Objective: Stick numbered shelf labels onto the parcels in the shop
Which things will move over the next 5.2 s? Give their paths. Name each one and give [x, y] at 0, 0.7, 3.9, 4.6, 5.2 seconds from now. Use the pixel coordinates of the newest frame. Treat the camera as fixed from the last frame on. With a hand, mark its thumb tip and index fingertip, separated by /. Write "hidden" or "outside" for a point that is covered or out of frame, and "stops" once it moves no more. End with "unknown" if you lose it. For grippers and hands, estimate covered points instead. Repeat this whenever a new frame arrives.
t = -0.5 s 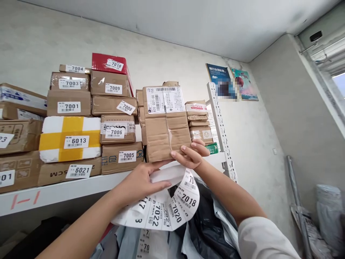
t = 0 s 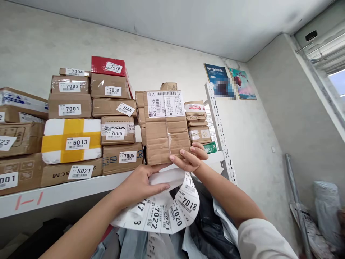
flat cardboard parcel 7016: [166, 127] [141, 75] hidden hidden hidden
long strip of numbered labels: [164, 211] [151, 209] hidden outside outside
label sticker 7018: [188, 204] hidden hidden [171, 211] [186, 206]
label sticker 7020: [176, 216] hidden hidden [160, 251] hidden
label sticker 7022: [153, 217] hidden hidden outside hidden
left hand: [171, 185]/[173, 158] [140, 211]/[149, 181] unknown
right hand: [166, 160]/[168, 159] [148, 82]/[143, 64] unknown

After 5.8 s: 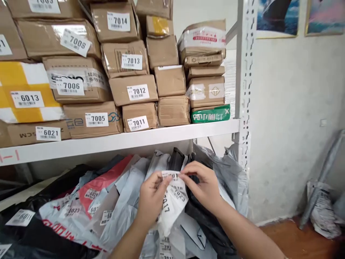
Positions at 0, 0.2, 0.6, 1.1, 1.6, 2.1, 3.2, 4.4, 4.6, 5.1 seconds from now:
long strip of numbered labels: [171, 204] [164, 185] [167, 172] [161, 176] [161, 161] [168, 173] [154, 155] [140, 140] [138, 149] [158, 154]
label sticker 7017: [171, 176] [166, 151] [163, 121] [164, 115] [164, 115] [164, 115] hidden hidden hidden hidden
label sticker 7018: [176, 188] [167, 168] [167, 135] [158, 137] [152, 118] [161, 86] stops
label sticker 7019: hidden hidden [172, 148] [165, 151] [164, 133] [177, 133] [159, 115] [155, 50] stops
label sticker 7020: hidden hidden [173, 164] [164, 169] [171, 158] [177, 149] [156, 130] [126, 91] [139, 101] [170, 63]
label sticker 7021: hidden hidden hidden hidden hidden hidden hidden [154, 114] [159, 121] [178, 98]
label sticker 7022: hidden hidden hidden hidden hidden hidden [174, 156] [158, 131] [160, 137] [173, 120]
left hand: [170, 178]/[170, 182] [164, 150]/[159, 162] [170, 142]/[169, 143] [161, 146]/[168, 143] [158, 117]/[160, 123] [173, 148]/[162, 160] [156, 124]/[161, 125] [140, 113]/[146, 121] [156, 130]/[155, 125] [162, 140]/[151, 117]
right hand: [182, 178]/[180, 174] [175, 148]/[174, 147] [172, 115]/[169, 117] [162, 131]/[163, 129] [161, 115]/[159, 116] [166, 85]/[166, 80] [156, 114]/[159, 109] [136, 93]/[143, 89] [145, 104]/[153, 97] [182, 69]/[192, 69]

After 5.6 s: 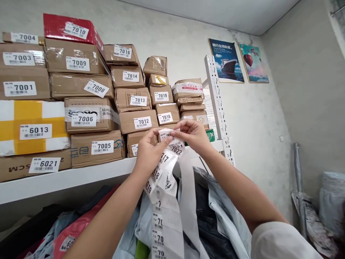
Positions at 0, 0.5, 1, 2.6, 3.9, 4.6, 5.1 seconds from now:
long strip of numbered labels: [166, 173] [155, 159] [150, 158] [161, 171] [169, 187] [149, 177] [162, 188]
label sticker 7020: [166, 135] [157, 124] [158, 79] [155, 80] stops
label sticker 7021: [175, 131] [168, 133] [166, 136] hidden [167, 73] [154, 69] [155, 69]
label sticker 7022: [176, 150] [170, 139] [165, 145] [178, 139] [176, 160] [155, 156] [165, 162]
label sticker 7023: hidden hidden hidden [171, 152] [172, 173] [149, 166] [163, 175]
label sticker 7024: hidden hidden hidden [165, 167] [174, 192] [151, 185] [166, 196]
left hand: [172, 137]/[167, 130] [164, 128]/[161, 130] [159, 139]/[153, 146] [162, 156]/[152, 135] [171, 162]/[171, 165] [150, 156]/[150, 158] [157, 163]/[161, 164]
right hand: [171, 135]/[176, 131] [162, 115]/[165, 115] [159, 74]/[160, 74] [172, 122]/[175, 120] [169, 74]/[168, 75] [154, 69]/[152, 63] [161, 149]/[154, 146]

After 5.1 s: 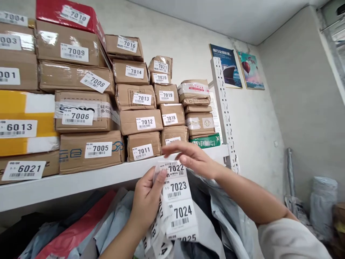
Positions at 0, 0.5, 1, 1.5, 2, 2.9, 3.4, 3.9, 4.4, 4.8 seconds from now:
long strip of numbered labels: [175, 205] [217, 221] [224, 211] [223, 196] [223, 189] [214, 181] [207, 172] [208, 165] [189, 147] [186, 143]
label sticker 7022: [174, 169] [199, 191] [208, 142] stops
label sticker 7023: [176, 189] [206, 209] [210, 185] [203, 170] [202, 161] [204, 123] stops
label sticker 7024: [181, 215] [227, 231] [225, 200] [223, 184] [221, 174] [213, 155] [204, 146] [202, 135] [209, 107] [205, 108]
label sticker 7025: [184, 237] [215, 226] [233, 219] [231, 200] [229, 188] [219, 170] [215, 160] [211, 145] [200, 143] [198, 135]
left hand: [166, 171]/[169, 172] [204, 187]/[199, 197] [222, 188]/[218, 191] [210, 172]/[210, 171] [214, 164]/[212, 168] [208, 157]/[205, 157] [200, 135]/[196, 149] [206, 135]/[202, 139] [202, 119]/[194, 123] [195, 114]/[190, 112]
right hand: [175, 156]/[165, 151] [210, 189]/[211, 186] [217, 138]/[218, 138] [228, 167]/[221, 159] [223, 162]/[223, 160] [219, 152]/[216, 148] [212, 135]/[211, 133] [211, 131]/[211, 132] [215, 103]/[216, 104] [210, 103]/[212, 104]

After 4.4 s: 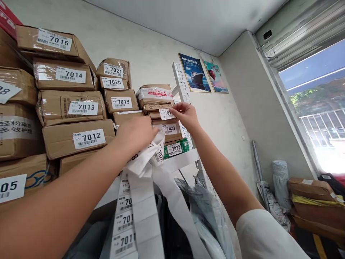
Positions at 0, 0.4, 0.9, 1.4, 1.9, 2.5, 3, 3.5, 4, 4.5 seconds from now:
long strip of numbered labels: [146, 162] [146, 156] [150, 149] [149, 146] [151, 146] [152, 144] [154, 146] [150, 146] stops
label sticker 7024: [167, 114] [163, 114] [169, 106] [169, 102] [175, 106] [170, 116] [167, 114] stops
label sticker 7025: [160, 155] [159, 145] [160, 138] [161, 136] [162, 139] [162, 137] [164, 138] [161, 138] stops
left hand: [158, 128]/[152, 132] [152, 122]/[148, 120] [156, 121]/[150, 120] [159, 116]/[148, 118] [161, 119]/[152, 116] [161, 113]/[152, 117] [160, 120]/[154, 117] [162, 118]/[153, 118] [162, 118]/[153, 117] [160, 115]/[151, 116]
right hand: [170, 109]/[173, 109] [167, 109]/[170, 110] [171, 103]/[174, 103] [168, 98]/[173, 100] [174, 102]/[179, 103] [172, 111]/[175, 112] [170, 111]/[172, 111] [170, 112]/[173, 112] [168, 117]/[175, 111] [161, 119]/[171, 109]

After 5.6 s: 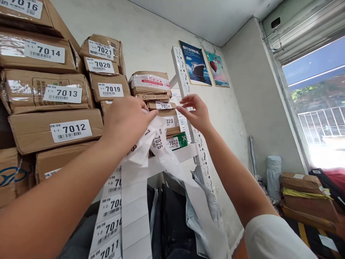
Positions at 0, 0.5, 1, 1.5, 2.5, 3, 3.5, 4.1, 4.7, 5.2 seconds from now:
long strip of numbered labels: [147, 147] [144, 196] [142, 245] [143, 254] [120, 180] [114, 161] [113, 162] [110, 163] [106, 164] [136, 240]
label sticker 7025: [158, 142] [160, 184] [168, 188] [153, 192] [153, 95] [154, 94] [152, 95] [153, 95] [153, 95] [149, 92]
left hand: [158, 112]/[147, 115] [147, 149]/[144, 153] [142, 193]/[139, 178] [153, 194]/[153, 193] unknown
right hand: [177, 113]/[179, 107] [169, 128]/[165, 119] [159, 203]/[165, 187] [156, 196]/[160, 185] [157, 96]/[158, 82] [156, 101]/[154, 92] [153, 94]/[152, 94] [147, 98]/[152, 94] [157, 103]/[158, 90] [155, 197]/[158, 181]

